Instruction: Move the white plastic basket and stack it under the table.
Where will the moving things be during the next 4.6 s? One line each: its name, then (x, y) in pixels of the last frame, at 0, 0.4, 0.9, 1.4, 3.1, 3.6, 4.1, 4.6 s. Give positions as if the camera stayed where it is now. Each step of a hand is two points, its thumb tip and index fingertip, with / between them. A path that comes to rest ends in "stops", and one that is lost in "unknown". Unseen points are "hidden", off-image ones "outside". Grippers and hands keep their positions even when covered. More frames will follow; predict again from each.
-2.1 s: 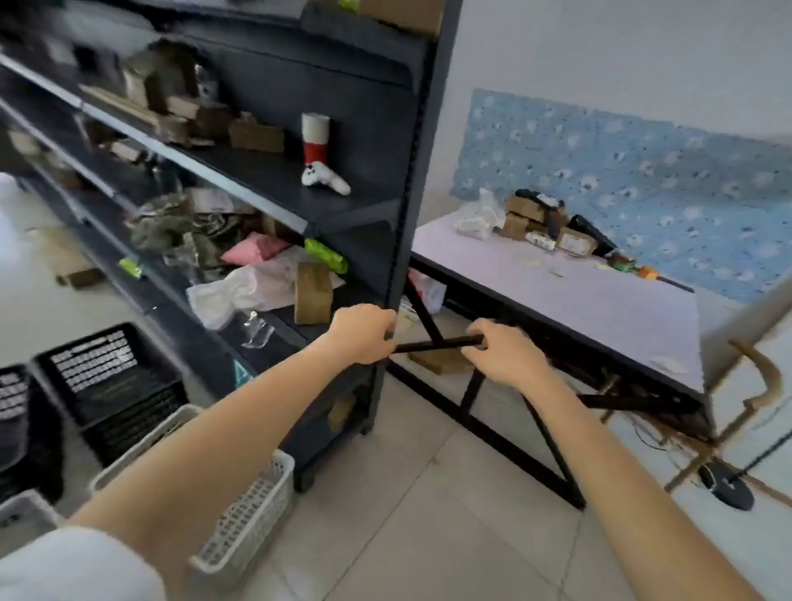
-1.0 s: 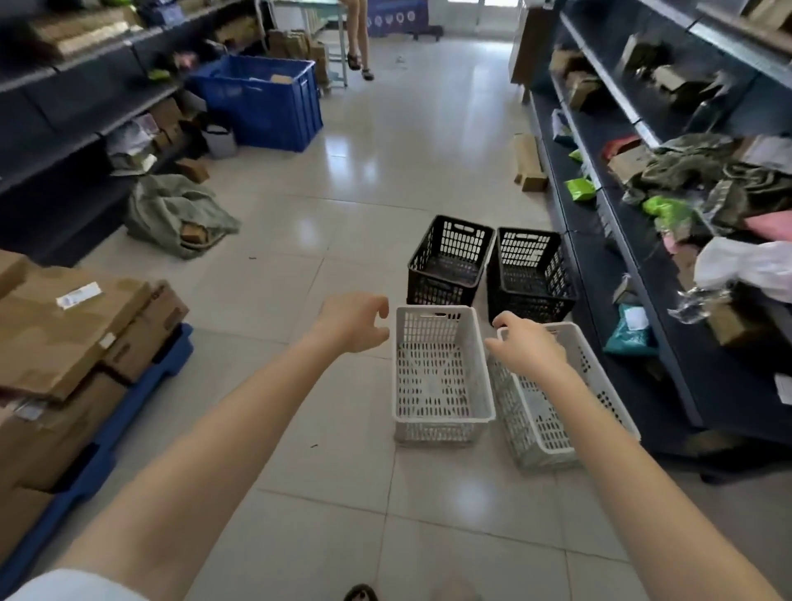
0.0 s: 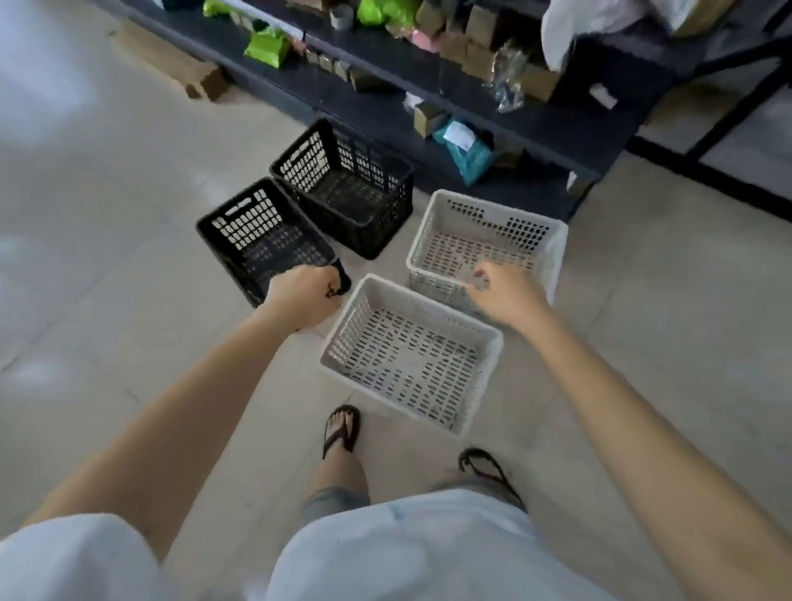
white plastic basket: (412, 354) (412, 354) (412, 354) (407, 369) (762, 303) (786, 273) (728, 267) (710, 280)
left hand: (336, 294)/(332, 288) (340, 296)/(344, 292) (361, 325)/(366, 312) (346, 327)/(352, 317) (777, 178)/(781, 178) outside (749, 187)/(748, 184) (735, 213)/(726, 209)
right hand: (468, 284)/(475, 274) (446, 345)/(459, 343) (464, 386)/(476, 380) (472, 408)/(478, 393) outside outside outside outside

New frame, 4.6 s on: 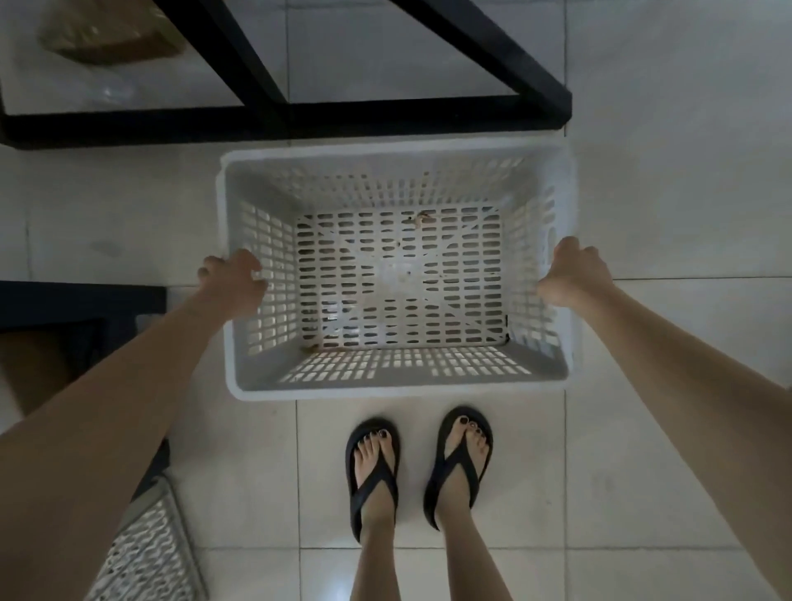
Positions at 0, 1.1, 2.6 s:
white plastic basket: (398, 271) (446, 197) (446, 197)

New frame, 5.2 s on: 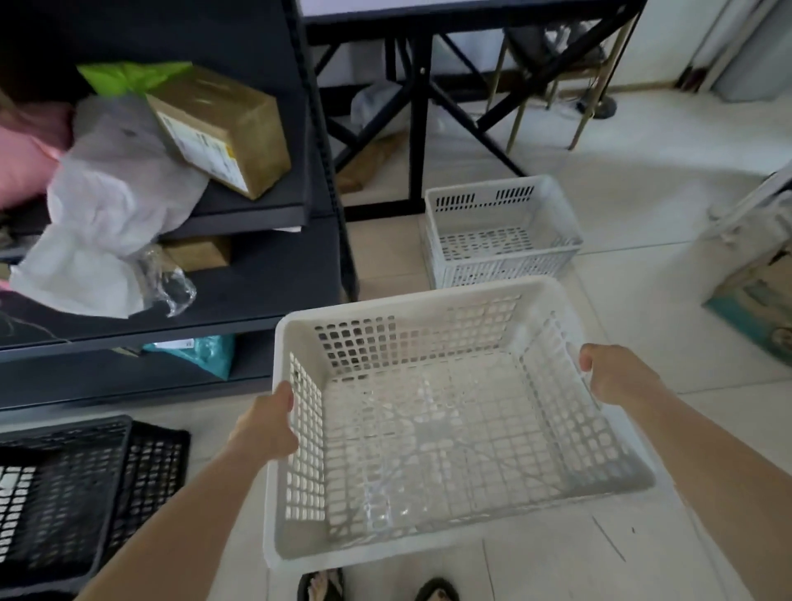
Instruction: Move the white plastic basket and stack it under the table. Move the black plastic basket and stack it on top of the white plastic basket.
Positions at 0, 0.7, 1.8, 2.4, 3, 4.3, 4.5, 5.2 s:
white plastic basket: (443, 421) (564, 217) (532, 123) (529, 124) (531, 126) (606, 25) (606, 25) hidden
left hand: (277, 435)/(286, 410) (417, 223)/(416, 193) (454, 148)/(455, 137) (451, 152)/(451, 141) (454, 154)/(453, 144) (420, 171)/(403, 181) (339, 270)/(313, 272) unknown
right hand: (609, 377)/(587, 370) (715, 181)/(688, 188) (614, 136)/(605, 134) (619, 138)/(605, 137) (617, 139)/(605, 136) (452, 130)/(439, 134) (398, 196)/(380, 199) outside

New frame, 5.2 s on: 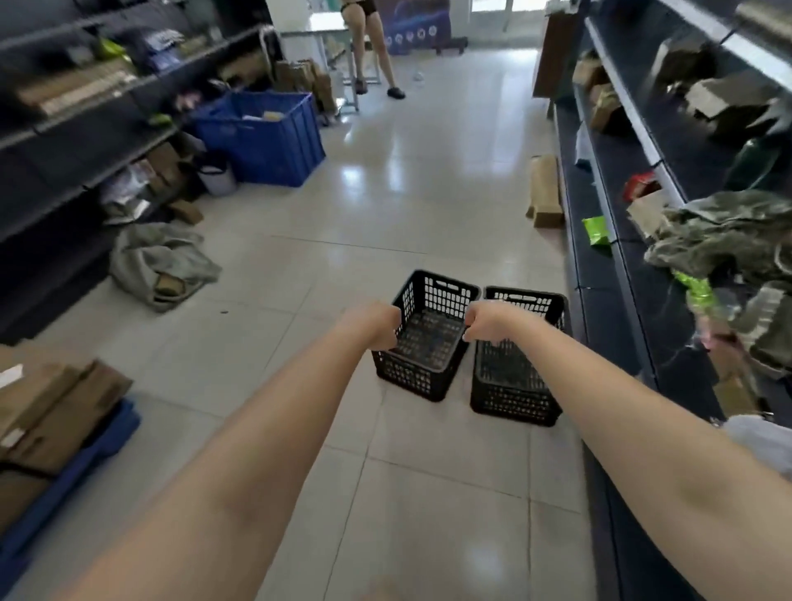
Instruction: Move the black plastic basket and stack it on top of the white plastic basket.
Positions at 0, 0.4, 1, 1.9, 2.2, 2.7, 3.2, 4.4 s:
black plastic basket: (427, 335) (427, 335) (427, 335) (427, 335) (427, 335) (419, 333) (417, 334) (402, 450)
left hand: (390, 336)/(392, 327) (320, 262)/(327, 257) (342, 204)/(350, 206) (416, 213)/(424, 221) (427, 237)/(435, 245) (425, 272)/(438, 279) (436, 276)/(447, 282) (490, 333)/(506, 340)
right hand: (465, 336)/(468, 323) (379, 268)/(389, 263) (391, 237)/(402, 239) (402, 264)/(406, 274) (394, 289)/(400, 298) (395, 337)/(404, 346) (387, 350)/(398, 357) (300, 531)/(313, 531)

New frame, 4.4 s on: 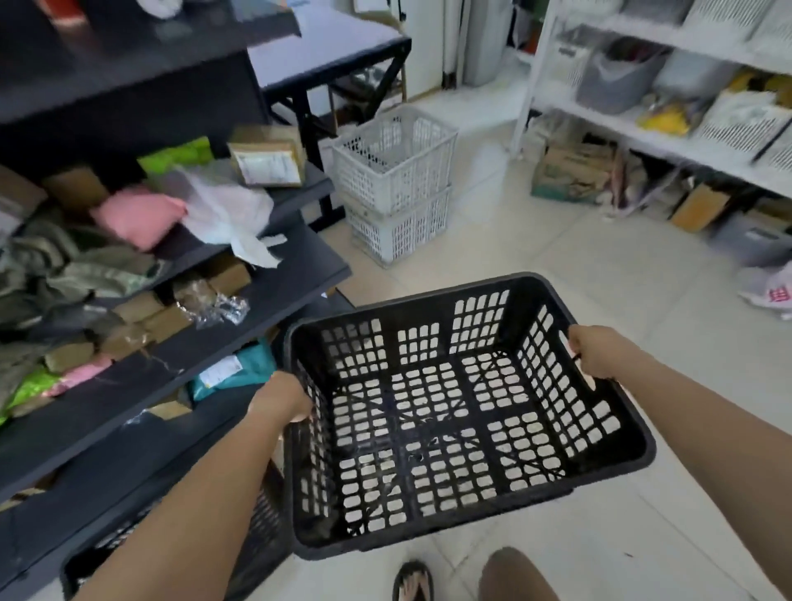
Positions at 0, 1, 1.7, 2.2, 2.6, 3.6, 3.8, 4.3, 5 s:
black plastic basket: (452, 415) (473, 128) (414, 88) (402, 94) (402, 96) (402, 94) (413, 92) (413, 92) hidden
left hand: (295, 401)/(284, 395) (391, 90)/(383, 102) (356, 64)/(350, 77) (345, 74)/(341, 85) (348, 75)/(337, 81) (349, 75)/(343, 85) (353, 76)/(344, 85) (396, 89)/(398, 108) (527, 206)/(528, 233)
right hand: (590, 356)/(578, 349) (552, 50)/(543, 54) (462, 33)/(459, 30) (447, 38)/(440, 39) (445, 42)/(439, 40) (438, 50)/(434, 48) (425, 47)/(420, 45) (379, 48)/(374, 51) (438, 160)/(427, 171)

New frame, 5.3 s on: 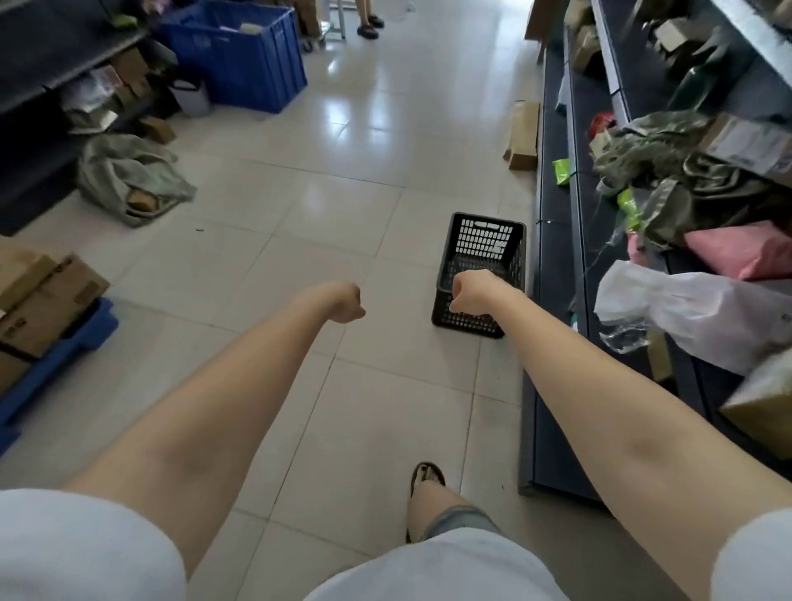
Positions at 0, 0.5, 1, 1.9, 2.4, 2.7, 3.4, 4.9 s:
black plastic basket: (480, 270) (480, 270) (480, 270) (480, 270) (480, 270) (476, 269) (462, 274) (401, 407)
left hand: (362, 309)/(350, 303) (354, 184)/(348, 186) (404, 126)/(401, 132) (501, 129)/(501, 136) (484, 190)/(490, 195) (483, 209)/(490, 213) (482, 211)/(484, 218) (530, 330)/(530, 339)
right hand: (459, 304)/(459, 299) (427, 198)/(432, 198) (446, 170)/(450, 174) (493, 179)/(499, 187) (469, 238)/(475, 248) (470, 273)/(478, 283) (445, 280)/(452, 286) (308, 402)/(294, 443)

